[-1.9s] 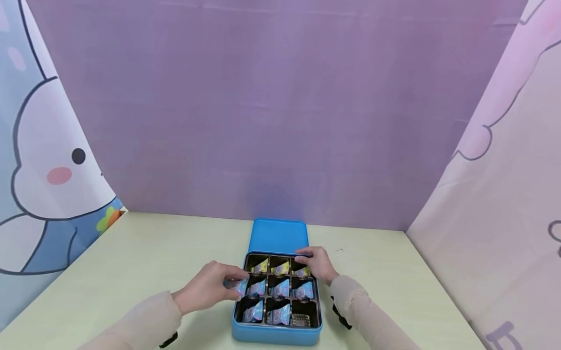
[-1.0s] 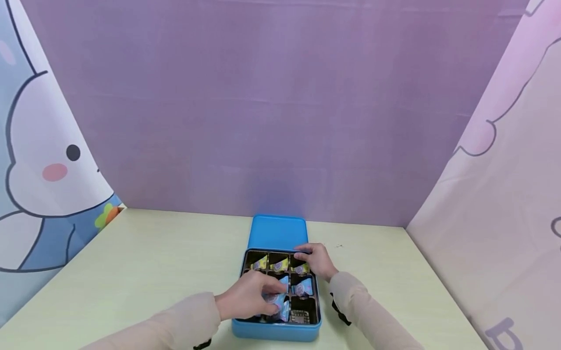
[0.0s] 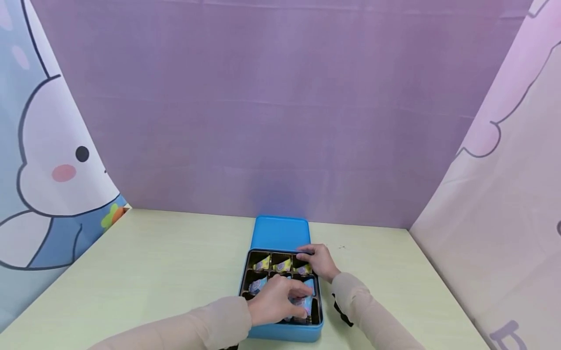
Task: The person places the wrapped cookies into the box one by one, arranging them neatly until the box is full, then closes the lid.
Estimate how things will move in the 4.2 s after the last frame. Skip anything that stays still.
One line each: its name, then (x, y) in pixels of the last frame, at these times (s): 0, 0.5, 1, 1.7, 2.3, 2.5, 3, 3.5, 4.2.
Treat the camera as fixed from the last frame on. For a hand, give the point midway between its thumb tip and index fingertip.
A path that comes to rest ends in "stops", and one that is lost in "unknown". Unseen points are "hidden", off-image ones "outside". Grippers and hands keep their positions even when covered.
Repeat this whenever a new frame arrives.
left hand: (310, 305) (316, 306) (315, 307) (314, 311) (312, 311) (313, 312) (313, 312) (305, 306) (263, 265)
right hand: (294, 254) (294, 254) (294, 253) (294, 253) (294, 253) (294, 254) (294, 253) (294, 254) (308, 244)

